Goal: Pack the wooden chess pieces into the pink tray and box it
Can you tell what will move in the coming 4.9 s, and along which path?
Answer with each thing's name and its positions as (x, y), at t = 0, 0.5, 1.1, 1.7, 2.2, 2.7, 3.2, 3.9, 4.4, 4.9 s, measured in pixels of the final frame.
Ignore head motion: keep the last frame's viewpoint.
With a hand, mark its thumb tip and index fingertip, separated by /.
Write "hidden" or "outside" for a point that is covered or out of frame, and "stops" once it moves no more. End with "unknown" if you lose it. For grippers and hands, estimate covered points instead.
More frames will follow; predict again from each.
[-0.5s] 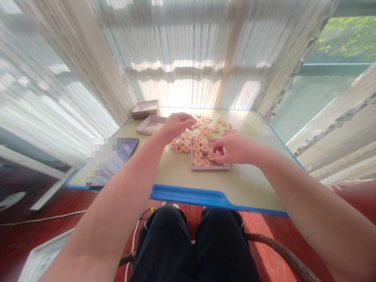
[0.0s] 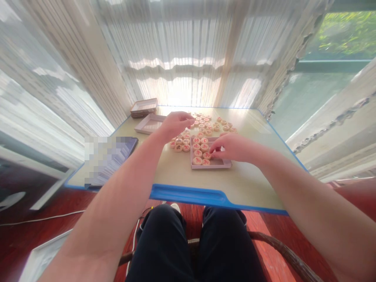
round wooden chess piece: hidden hidden hidden hidden hidden hidden (234, 129) (214, 147) stops
left hand: (195, 122)/(194, 122) (195, 123)/(195, 124) (185, 124)/(185, 116) (189, 130)/(193, 128) (199, 133)/(198, 140) (198, 128)/(191, 137) (192, 129)/(190, 135) (192, 128)/(191, 132) stops
right hand: (212, 155)/(211, 156) (211, 155)/(208, 156) (218, 139)/(216, 140) (232, 128)/(228, 127) (236, 131)/(232, 129) (231, 129)/(232, 129) (233, 130)/(234, 122) (216, 148)/(211, 146) (216, 151)/(218, 152) (215, 152)/(216, 150)

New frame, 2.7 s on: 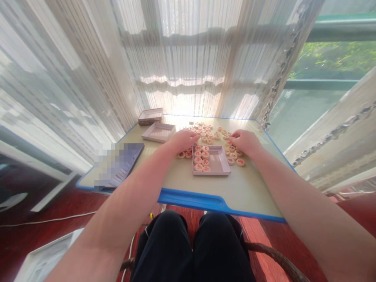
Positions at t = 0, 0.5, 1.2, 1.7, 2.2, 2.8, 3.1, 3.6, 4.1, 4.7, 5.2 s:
round wooden chess piece: hidden (233, 138) (214, 155) (215, 158) (216, 157) (207, 159) stops
round wooden chess piece: hidden hidden hidden hidden hidden hidden hidden hidden (194, 139) (208, 138) (212, 141)
left hand: (200, 136)/(193, 145) (194, 137)/(192, 142) (194, 137)/(193, 139) (194, 137)/(193, 139) (194, 138)/(194, 138) (195, 138)/(194, 139) (195, 138)/(193, 139) (195, 138)/(193, 138) (196, 139)/(196, 139) (208, 140)/(208, 134) (210, 139)/(211, 138)
right hand: (231, 138)/(231, 138) (232, 139)/(233, 131) (216, 156)/(212, 153) (216, 159)/(218, 159) (215, 159)/(216, 158) (207, 163)/(209, 160) (207, 162)/(208, 160) (206, 162)/(208, 159) (209, 152)/(211, 153) (211, 144)/(210, 139) (211, 146)/(210, 141)

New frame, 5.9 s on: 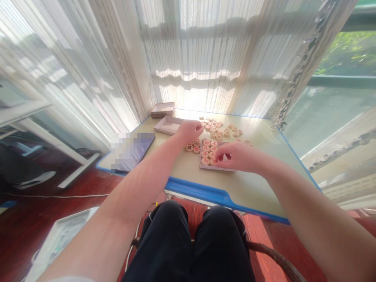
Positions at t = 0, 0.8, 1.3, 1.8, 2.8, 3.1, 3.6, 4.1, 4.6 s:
right hand: (217, 163)/(219, 165) (218, 158)/(215, 156) (220, 158)/(218, 157) (218, 156)/(213, 156) (217, 163)/(215, 163) (219, 162)/(215, 162) (226, 162)/(219, 169) (227, 156)/(220, 159) (226, 150)/(220, 152)

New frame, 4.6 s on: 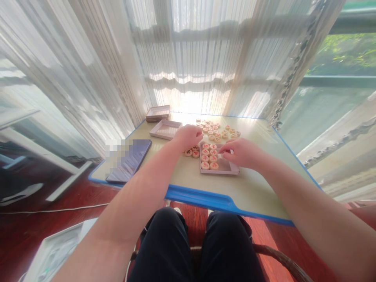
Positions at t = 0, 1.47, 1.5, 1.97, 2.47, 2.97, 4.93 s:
left hand: (202, 135)/(197, 140) (202, 134)/(197, 140) (202, 134)/(197, 140) (190, 136)/(195, 133) (199, 135)/(202, 136) (196, 135)/(201, 131) (199, 136)/(200, 138)
right hand: (225, 153)/(219, 155) (224, 148)/(219, 146) (225, 146)/(219, 144) (224, 146)/(222, 146) (229, 138)/(228, 132) (233, 133)/(229, 136) (234, 131)/(229, 133)

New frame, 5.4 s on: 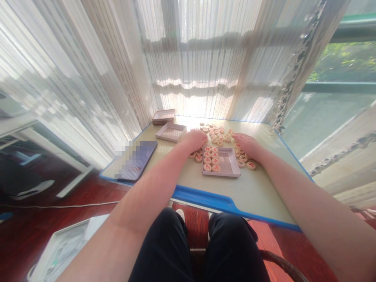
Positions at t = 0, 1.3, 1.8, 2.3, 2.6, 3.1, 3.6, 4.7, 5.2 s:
round wooden chess piece: hidden hidden hidden hidden hidden hidden (191, 139) (193, 138) (206, 134)
left hand: (207, 139)/(206, 142) (205, 138)/(203, 140) (192, 130)/(191, 134) (187, 132)/(191, 133) (180, 141)/(187, 140) (184, 140)/(191, 139) (187, 140)/(193, 139) (191, 141)/(195, 140) (204, 137)/(202, 134)
right hand: (236, 136)/(232, 137) (241, 133)/(235, 135) (228, 147)/(226, 147) (228, 149)/(222, 149) (229, 149)/(221, 149) (230, 148)/(222, 149) (229, 148)/(221, 150) (228, 150)/(220, 151) (227, 145)/(222, 143)

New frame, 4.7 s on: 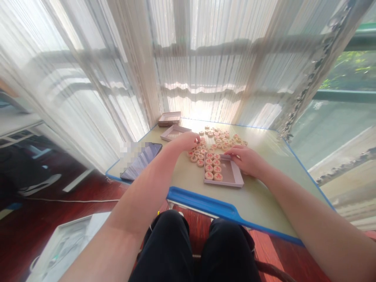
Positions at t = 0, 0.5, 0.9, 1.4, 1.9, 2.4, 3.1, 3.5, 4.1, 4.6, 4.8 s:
round wooden chess piece: (198, 142) (211, 138) (225, 145) (231, 155) (230, 162) stops
round wooden chess piece: hidden hidden hidden hidden hidden hidden (194, 157) (194, 158) (196, 159) (202, 155) (208, 153)
left hand: (195, 145)/(199, 143) (209, 141)/(207, 137) (223, 147)/(222, 144) (221, 143)/(218, 146) (215, 139)/(212, 144) (213, 140)/(209, 145) (191, 146)/(191, 144) (194, 161)/(193, 157) (195, 163)/(194, 158) (202, 156)/(197, 155) (206, 154)/(203, 155)
right hand: (233, 155)/(225, 156) (232, 150)/(227, 148) (227, 152)/(224, 145) (232, 155)/(230, 153) (231, 161)/(231, 163) (231, 160)/(233, 162) (232, 154)/(226, 151) (231, 154)/(225, 152) (230, 152)/(226, 153) stops

